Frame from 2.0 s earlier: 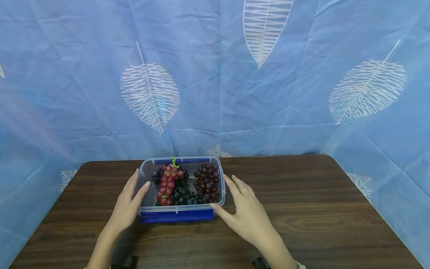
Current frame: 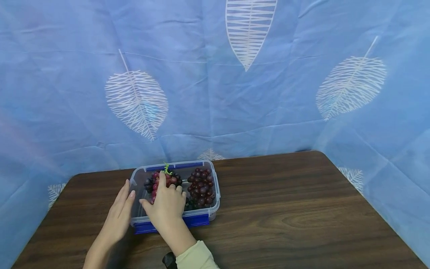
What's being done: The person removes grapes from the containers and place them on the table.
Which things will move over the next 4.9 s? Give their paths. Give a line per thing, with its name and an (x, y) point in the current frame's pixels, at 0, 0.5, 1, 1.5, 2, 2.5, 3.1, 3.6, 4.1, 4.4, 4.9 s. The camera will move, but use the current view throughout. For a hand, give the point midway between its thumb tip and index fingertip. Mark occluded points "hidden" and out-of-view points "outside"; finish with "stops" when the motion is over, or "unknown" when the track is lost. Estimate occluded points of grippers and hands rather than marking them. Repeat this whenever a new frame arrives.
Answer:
light red grape bunch with green stem: (161, 187) (161, 185) (157, 188) (156, 184) (171, 175) (200, 169) (219, 169) (228, 170) (232, 173) (233, 177) (233, 181)
right hand: (157, 185) (162, 185) (161, 186) (159, 179) (175, 166) (204, 157) (224, 157) (233, 158) (236, 163) (237, 166) (234, 173)

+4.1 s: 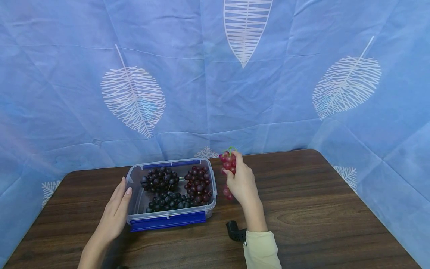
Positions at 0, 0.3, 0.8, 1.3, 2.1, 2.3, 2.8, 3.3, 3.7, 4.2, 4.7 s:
light red grape bunch with green stem: (229, 171) (230, 175) (230, 179) (230, 180) (236, 181) stops
right hand: (233, 161) (234, 164) (231, 171) (232, 171) (234, 173) (233, 170) (227, 165) (203, 168) (187, 174) (190, 177) (188, 181)

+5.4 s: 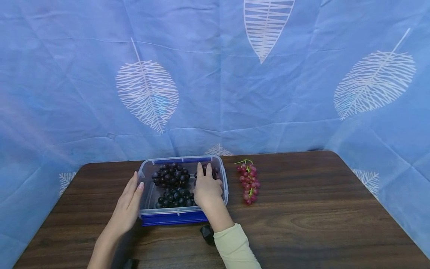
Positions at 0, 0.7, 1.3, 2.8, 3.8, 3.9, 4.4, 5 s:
dark purple grape bunch: (208, 181) (207, 181) (207, 179) (213, 175) (214, 169) (215, 166) (230, 161) (241, 155)
right hand: (202, 176) (209, 175) (207, 173) (214, 170) (216, 165) (218, 163) (237, 155) (253, 148)

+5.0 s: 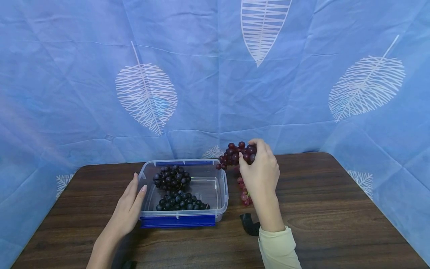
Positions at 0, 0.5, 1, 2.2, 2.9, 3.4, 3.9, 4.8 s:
dark purple grape bunch: (239, 156) (261, 150) (273, 149) (281, 157) (287, 171) (287, 178) (285, 183) (285, 183)
right hand: (250, 149) (268, 144) (281, 144) (291, 152) (300, 169) (296, 178) (290, 180) (288, 172)

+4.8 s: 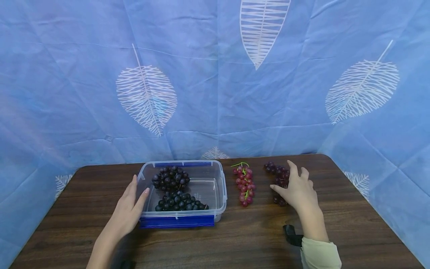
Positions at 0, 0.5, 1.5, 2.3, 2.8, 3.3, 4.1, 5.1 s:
blue-black grape bunch: (180, 203) (180, 203) (180, 203) (178, 202) (179, 201) (180, 200) (185, 187) (196, 173)
right hand: (286, 173) (269, 166) (196, 186) (178, 200) (178, 203) (182, 200) (182, 183) (196, 166)

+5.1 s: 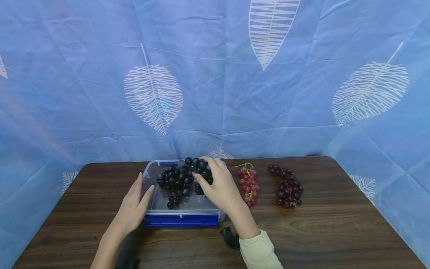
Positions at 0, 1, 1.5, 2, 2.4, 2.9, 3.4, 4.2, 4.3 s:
blue-black grape bunch: (201, 173) (241, 168) (256, 178) (256, 198) (258, 213) (265, 231) stops
right hand: (201, 166) (241, 160) (257, 170) (256, 189) (256, 204) (264, 222) stops

